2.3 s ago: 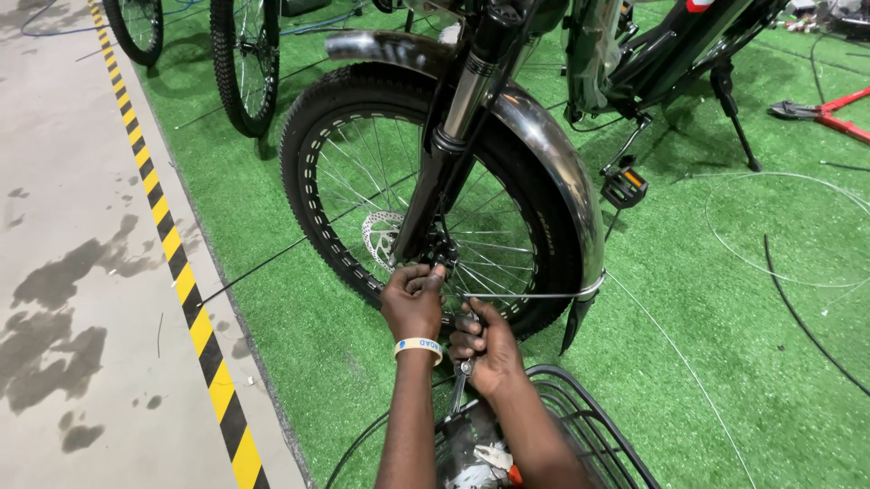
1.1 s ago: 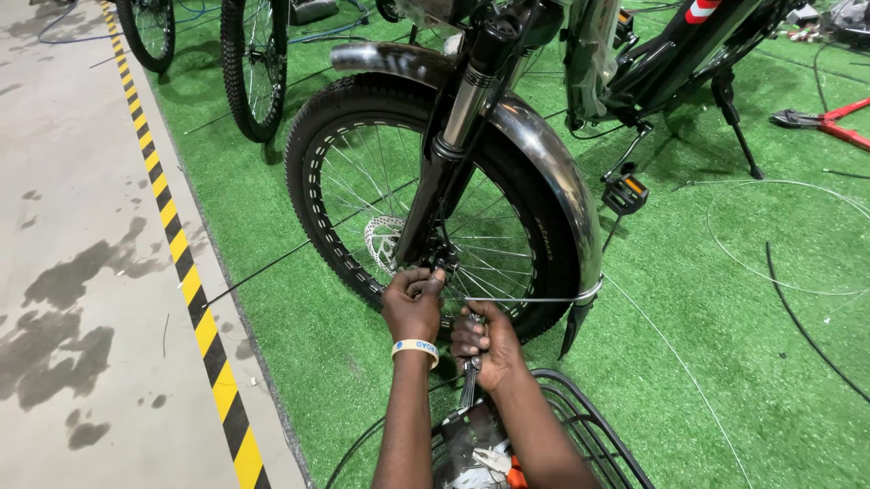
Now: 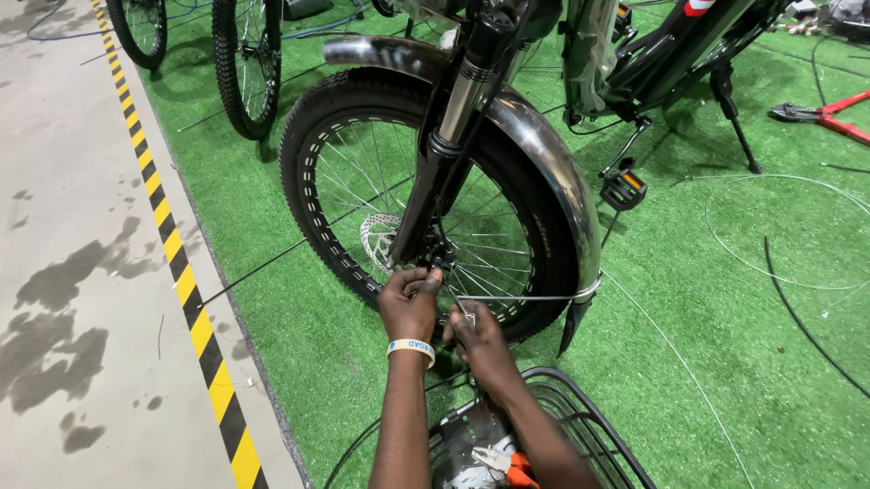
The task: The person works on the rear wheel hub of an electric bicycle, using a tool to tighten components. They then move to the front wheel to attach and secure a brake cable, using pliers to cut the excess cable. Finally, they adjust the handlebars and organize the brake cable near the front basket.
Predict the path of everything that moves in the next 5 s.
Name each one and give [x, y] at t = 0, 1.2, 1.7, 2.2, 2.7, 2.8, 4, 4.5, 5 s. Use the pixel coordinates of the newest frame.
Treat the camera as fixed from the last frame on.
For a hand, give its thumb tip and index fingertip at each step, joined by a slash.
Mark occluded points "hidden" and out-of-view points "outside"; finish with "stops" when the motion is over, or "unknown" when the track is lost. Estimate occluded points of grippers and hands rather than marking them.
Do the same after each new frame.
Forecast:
metal wrench and hex key: [470, 326] [456, 356] [474, 361] [462, 358] [467, 354] [458, 352] [460, 317] [498, 373] hidden
left hand: [440, 270]/[428, 270] [439, 274]/[429, 273] [438, 272]/[430, 271] [438, 271]/[428, 269] [437, 268]/[427, 268] [436, 266]/[426, 267] [428, 259]/[418, 263] [428, 268]/[429, 260] [444, 264]/[443, 258]
right hand: [455, 314]/[452, 305] [470, 299]/[452, 305] [474, 304]/[458, 300] [474, 312]/[463, 312] [471, 307]/[446, 317] [465, 310]/[443, 315] [426, 321]/[450, 302] [511, 344]/[509, 329] [501, 403]/[498, 396]

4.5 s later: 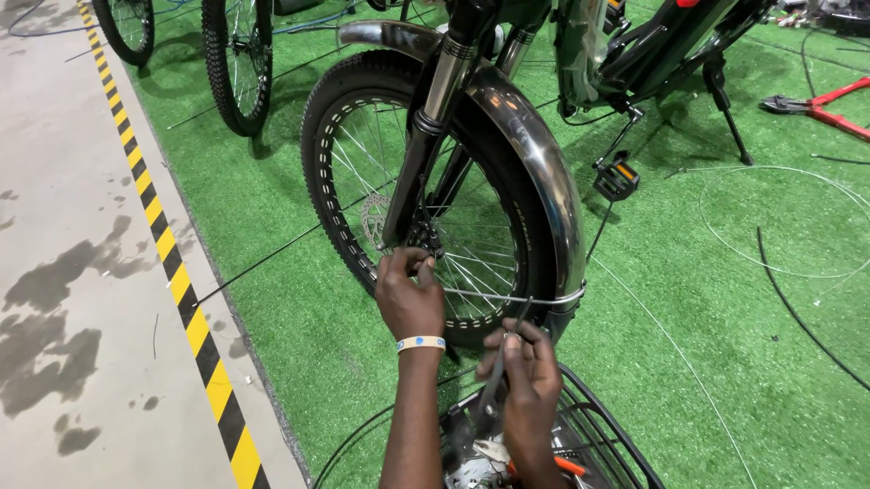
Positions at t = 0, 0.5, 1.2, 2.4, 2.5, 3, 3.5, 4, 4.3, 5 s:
black electric bicycle with basket: [571, 92] [576, 88] [585, 89] [585, 89] [593, 75] [577, 73] [667, 25] [664, 23] outside outside
left hand: [425, 265]/[426, 258] [441, 261]/[440, 256] [459, 269]/[472, 288] [449, 272]/[434, 249] [457, 247]/[441, 226] [439, 145]/[424, 144] [456, 164]/[428, 164] [467, 180]/[439, 174] [473, 130]/[457, 126] unknown
right hand: [510, 341]/[508, 325] [500, 399]/[497, 392] [536, 382]/[530, 370] outside outside [472, 59]/[471, 47] outside outside outside unknown

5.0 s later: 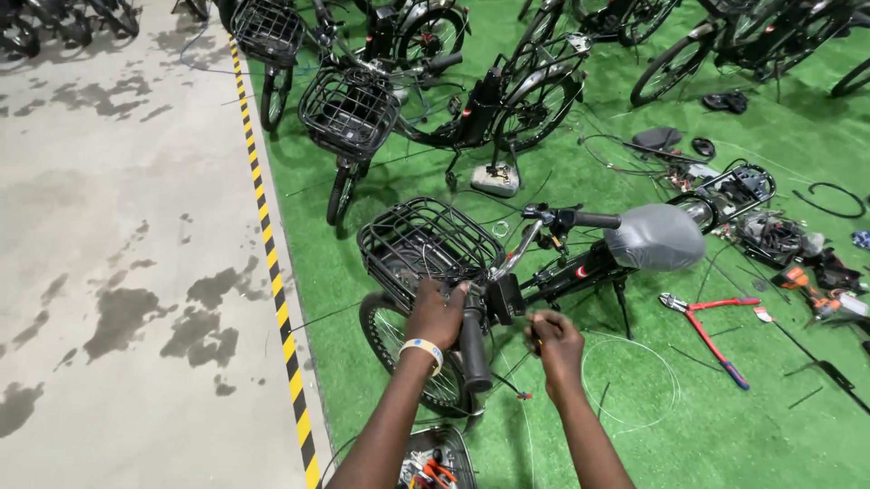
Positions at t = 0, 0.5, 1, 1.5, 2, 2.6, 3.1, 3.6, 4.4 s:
black electric bicycle with basket: [537, 288] [534, 287] [537, 285] [541, 271] [553, 265] stops
silver brake wire: hidden hidden hidden [437, 295] [435, 284] [436, 244] [440, 237] [427, 244] [480, 330]
left hand: [469, 283]/[443, 290] [464, 318]/[427, 289] [453, 317]/[440, 303] [459, 301]/[438, 302] [450, 278]/[435, 279] [425, 251]/[415, 248] [457, 208]/[432, 211] [427, 236]/[411, 221] [424, 249]/[424, 233]
right hand: [536, 318]/[538, 315] [424, 284]/[420, 280] [428, 274]/[425, 269] [432, 254]/[429, 260] [432, 234]/[427, 237] [449, 198]/[444, 216] [439, 235]/[442, 241] [441, 203]/[439, 221] [425, 236]/[431, 259]

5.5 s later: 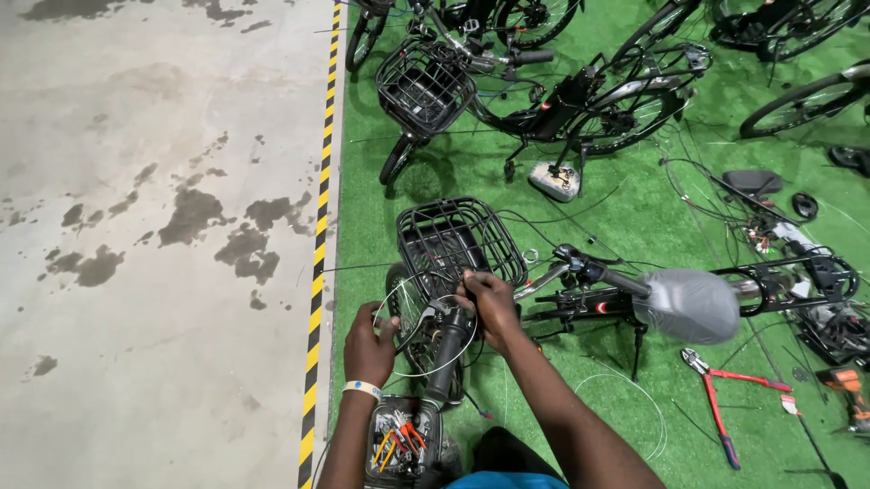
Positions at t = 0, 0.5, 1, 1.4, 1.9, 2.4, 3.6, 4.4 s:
black electric bicycle with basket: [564, 306] [575, 300] [600, 287] [599, 287] [593, 288] [580, 293] stops
silver brake wire: [408, 326] [504, 288] [528, 282] stops
silver brake wire: hidden hidden [550, 229] [546, 251] [526, 236] [512, 216] [487, 172] [506, 193]
left hand: [394, 321]/[382, 306] [488, 251]/[489, 242] [542, 226]/[549, 211] [548, 244]/[549, 245] [518, 229]/[520, 231] [508, 204]/[508, 207] [460, 209]/[464, 203] [472, 219]/[473, 214]
right hand: [466, 274]/[465, 279] [525, 246]/[521, 247] [573, 220]/[579, 210] [579, 224]/[571, 224] [565, 216]/[561, 222] [533, 213]/[528, 211] [578, 169]/[585, 159] [527, 172]/[520, 178]

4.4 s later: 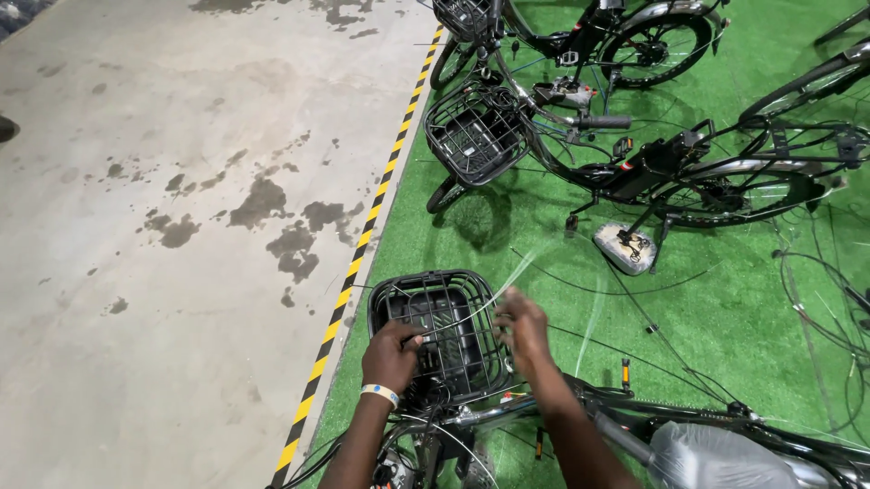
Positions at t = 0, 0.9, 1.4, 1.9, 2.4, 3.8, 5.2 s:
black electric bicycle with basket: [598, 414] [598, 414] [598, 414] [598, 414] [598, 414] outside [569, 385]
silver brake wire: [446, 432] [446, 432] [446, 432] [446, 432] [418, 426] [441, 389] [441, 389]
silver brake wire: [487, 304] [454, 316] [447, 311] hidden hidden [500, 445] [500, 445]
left hand: [420, 338]/[427, 331] [415, 335]/[423, 327] [398, 338]/[405, 320] [411, 377]/[412, 361] [373, 425]/[377, 403] [365, 457]/[377, 396] outside/[285, 477]
right hand: [513, 290]/[507, 293] [495, 284]/[485, 288] [497, 306]/[486, 306] [473, 361]/[472, 354] [474, 414]/[472, 404] outside [401, 424]/[389, 429]

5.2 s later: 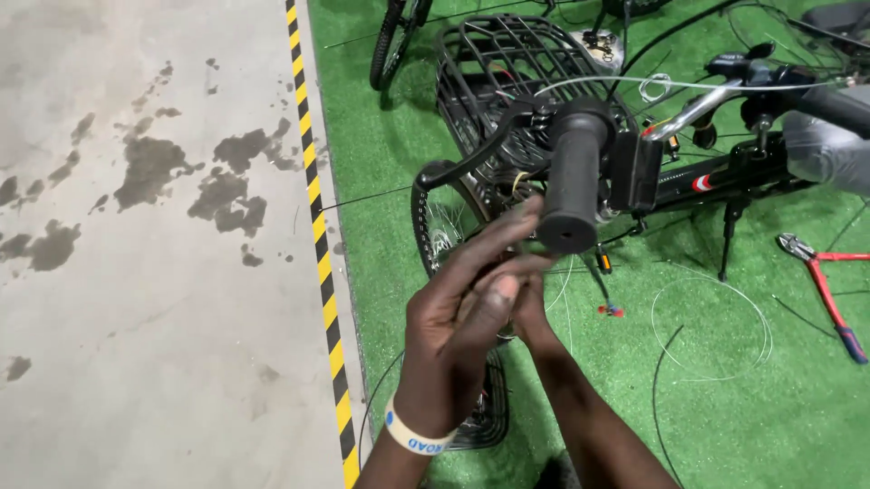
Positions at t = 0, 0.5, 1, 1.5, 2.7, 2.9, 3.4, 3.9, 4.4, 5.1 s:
black brake cable housing: hidden [463, 272] [458, 280] [454, 273] [422, 320] [423, 331] [429, 338] [428, 344] [427, 317] [431, 309]
left hand: [514, 282]/[533, 229] [461, 350]/[463, 330] [448, 306]/[445, 293] [464, 307]/[453, 279] [421, 327]/[426, 326] [421, 349]/[426, 349] [428, 360]/[434, 355] [427, 366]/[432, 357] [415, 363]/[423, 355] [420, 328]/[428, 323]
right hand: [506, 262]/[491, 276] [455, 271]/[462, 263] [460, 274]/[460, 270] [460, 262]/[453, 264] [412, 374]/[419, 377] [422, 380]/[426, 334] [414, 413]/[430, 338] [402, 409]/[425, 340] [400, 395]/[413, 336] [399, 386]/[420, 323]

